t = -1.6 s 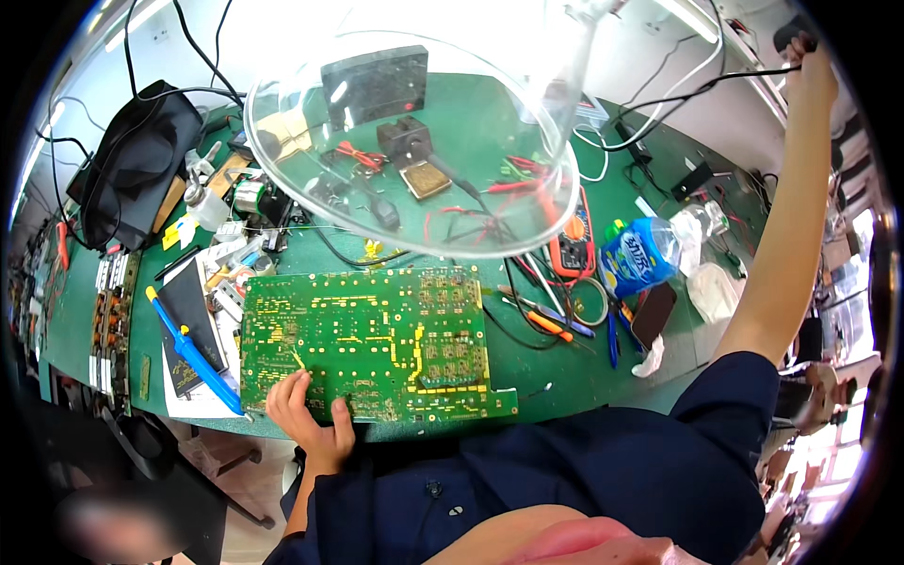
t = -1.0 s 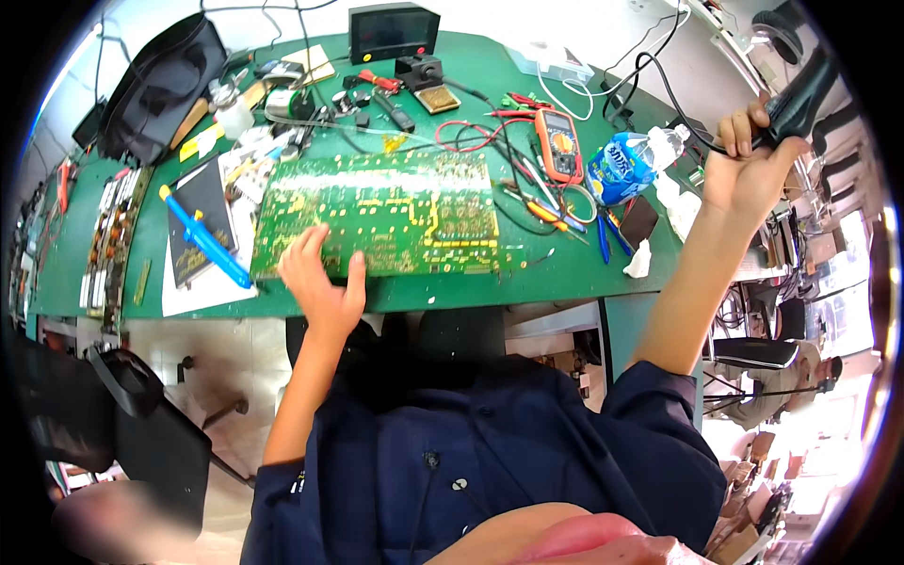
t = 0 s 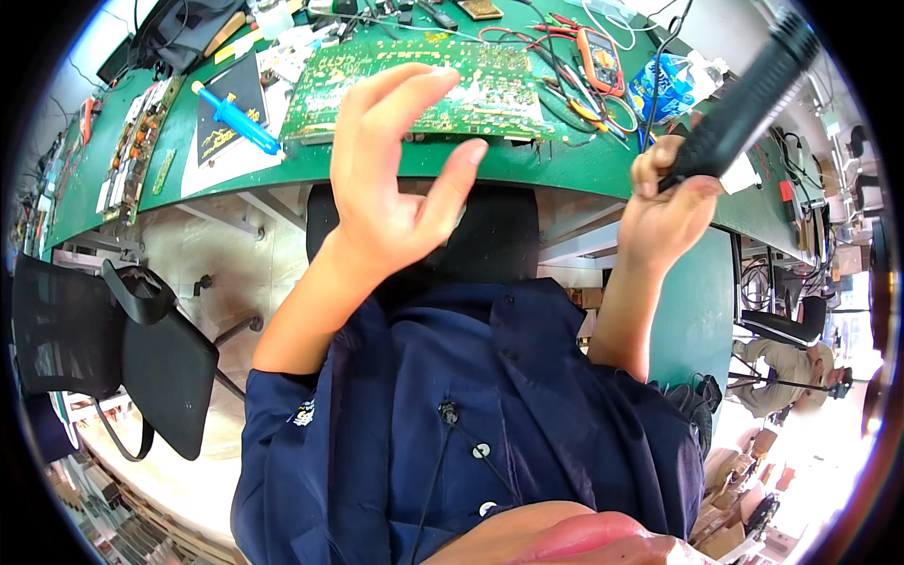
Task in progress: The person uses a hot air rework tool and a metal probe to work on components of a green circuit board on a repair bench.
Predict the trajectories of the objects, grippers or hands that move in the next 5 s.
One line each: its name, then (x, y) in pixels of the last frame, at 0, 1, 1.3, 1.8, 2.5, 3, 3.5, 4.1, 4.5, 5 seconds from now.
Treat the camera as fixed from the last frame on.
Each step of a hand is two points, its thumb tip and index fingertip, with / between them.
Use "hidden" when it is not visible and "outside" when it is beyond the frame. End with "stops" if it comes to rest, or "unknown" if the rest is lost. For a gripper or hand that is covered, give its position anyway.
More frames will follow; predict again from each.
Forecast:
black hot air gun: (742, 106) (392, 84) (374, 50) (316, 22) outside outside (372, 17) (385, 47) (394, 55) (395, 56)
silver metal probe with blade tip: (579, 85) (579, 85) (579, 85) (579, 85) (579, 85) (579, 85) (584, 86) (586, 75) (561, 81) (558, 82)
left hand: (470, 139)/(452, 76) (358, 84)/(391, 39) (368, 44)/(360, 8) (374, 13)/outside outside outside (352, 6)/outside (324, 15)/(355, 8) (327, 11)/(373, 8) (333, 16)/(375, 16)
right hand: (730, 190)/(684, 122) (580, 106)/(618, 46) (660, 16)/(687, 9) (688, 8)/(662, 2) (597, 104)/(600, 97) (600, 105)/(598, 106) (606, 103)/(608, 105) (642, 73)/(622, 69) (602, 74)/(590, 76) (601, 78)/(590, 80)

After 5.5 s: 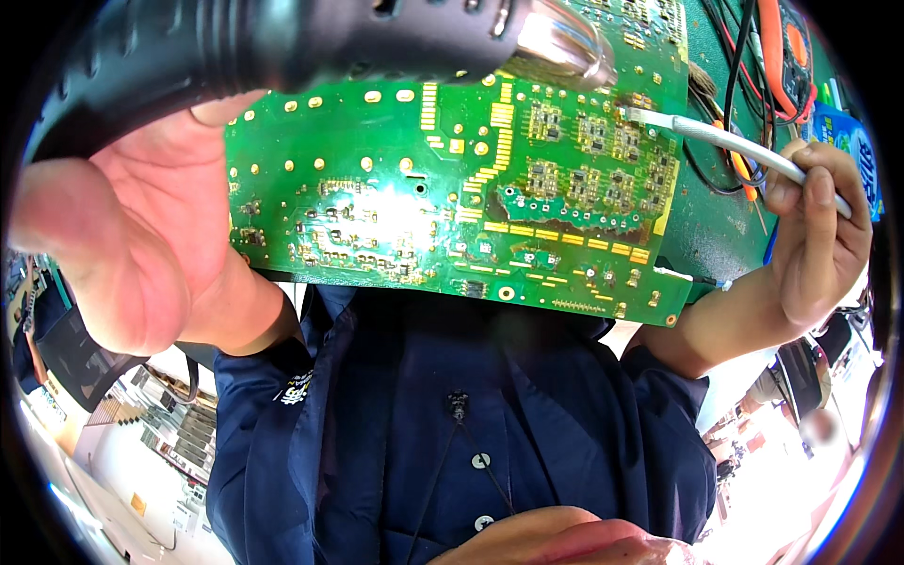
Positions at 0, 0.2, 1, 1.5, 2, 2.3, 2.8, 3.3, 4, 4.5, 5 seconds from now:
black hot air gun: (254, 45) (263, 49) (264, 35) (493, 54) (409, 11) (315, 1) (336, 45) (313, 35) (269, 48) (312, 43) (336, 46)
silver metal probe with blade tip: (746, 147) (747, 148) (759, 144) (827, 295) (831, 263) (840, 243) hidden (857, 173) (745, 188) (741, 169) (746, 165)
right hand: (821, 174)/(795, 132) (823, 178)/(795, 131) (820, 158)/(797, 114) (819, 298)/(834, 269) (818, 249)/(810, 200) (819, 227)/(824, 193) unknown

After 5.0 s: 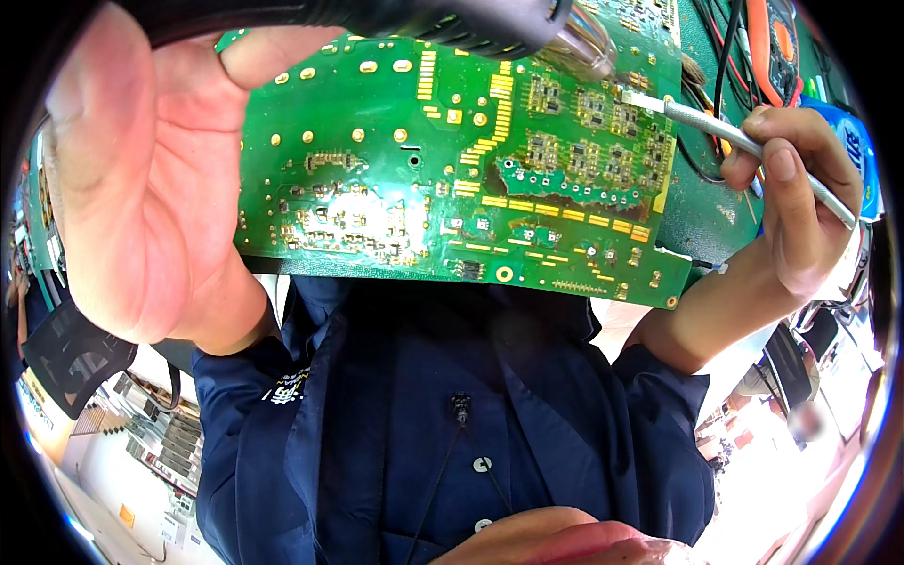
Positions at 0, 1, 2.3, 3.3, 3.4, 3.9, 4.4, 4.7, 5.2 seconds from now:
black hot air gun: (339, 14) outside (400, 5) (419, 10) (424, 10) (426, 9) (427, 8) (442, 11) (473, 16)
silver metal probe with blade tip: (746, 143) (728, 181) (745, 135) (739, 121) (740, 119) (735, 129) (711, 174) (725, 158) (731, 150)
right hand: (771, 142)/(748, 112) (740, 180)/(729, 153) (756, 127)/(737, 105) (758, 122)/(724, 88) (757, 118)/(722, 83) (755, 130)/(723, 98) (721, 212)/(711, 147) (744, 181)/(730, 142) (752, 162)/(734, 129)

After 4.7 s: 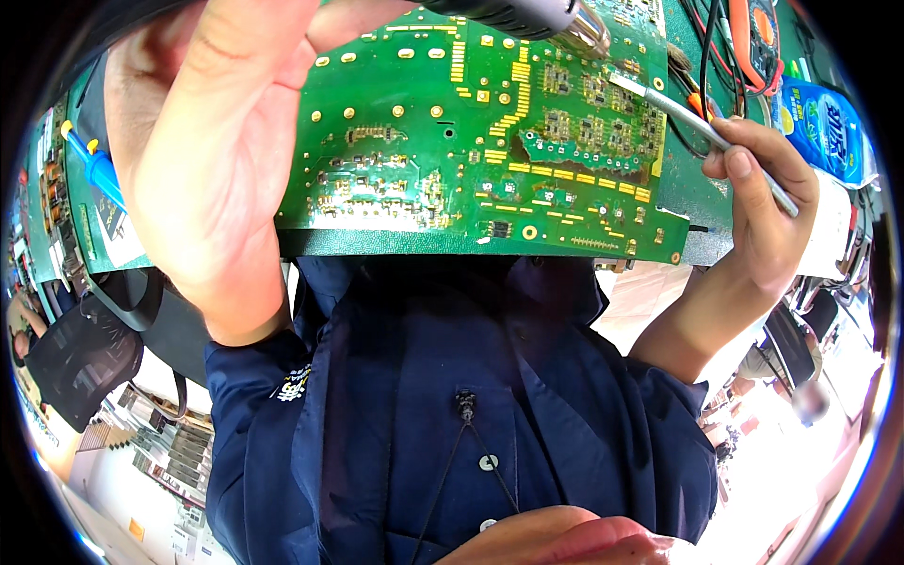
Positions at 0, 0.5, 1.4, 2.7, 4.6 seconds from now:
black hot air gun: (480, 10) (504, 15) (502, 13) (464, 6) (494, 6)
silver metal probe with blade tip: (710, 133) (715, 125) (717, 129) (638, 22) (618, 186)
right hand: (729, 151)/(714, 119) (735, 134)/(717, 107) (743, 160)/(732, 121) outside (601, 206)/(609, 156)

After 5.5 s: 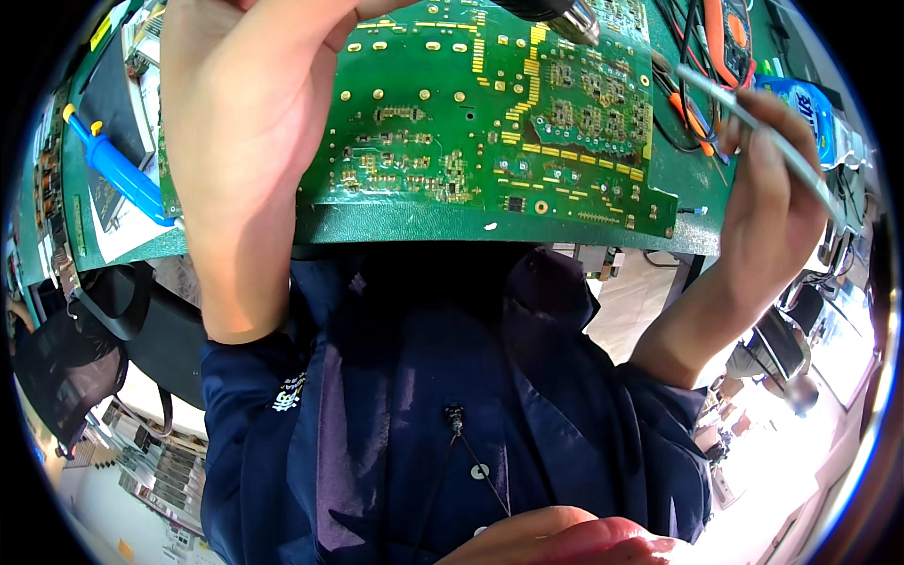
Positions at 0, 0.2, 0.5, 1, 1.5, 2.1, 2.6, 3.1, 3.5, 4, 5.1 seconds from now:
black hot air gun: (544, 8) (551, 15) (525, 3) (524, 5) (489, 0) outside outside (305, 55) (327, 73) (329, 75) (310, 82)
silver metal probe with blade tip: (756, 127) (705, 38) (632, 20) (611, 27) (591, 24) (593, 35) (619, 23) (595, 26) (595, 34) (599, 51) (570, 33)
right hand: (746, 125)/(734, 90) (725, 40)/(696, 25) outside/(628, 4) outside outside outside/(589, 7) outside outside outside outside outside/(558, 17)

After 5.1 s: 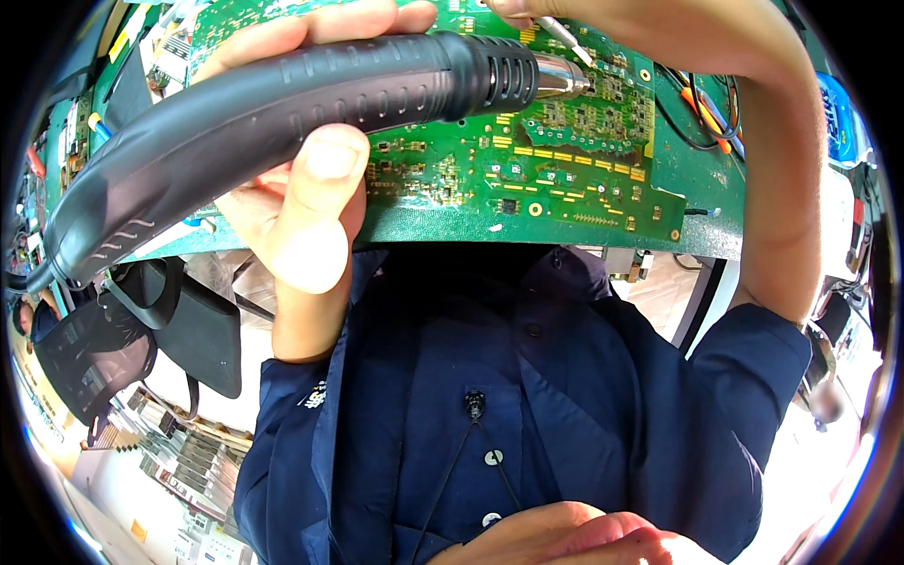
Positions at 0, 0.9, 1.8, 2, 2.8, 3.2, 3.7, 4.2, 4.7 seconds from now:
silver metal probe with blade tip: (558, 31) (566, 27) (574, 30) (566, 31) (568, 29) (649, 19) (615, 28) (616, 16) (676, 170)
left hand: (274, 139)/(253, 14) (270, 140)/(253, 15) (265, 139)/(253, 14) (260, 140)/(249, 13) (256, 167)/(241, 22) (264, 162)/(242, 15) (230, 174)/(220, 29) (223, 183)/(214, 39) (208, 203)/(199, 44)
right hand: outside/(548, 16) outside outside outside outside/(538, 2) outside outside outside (648, 129)/(647, 109)

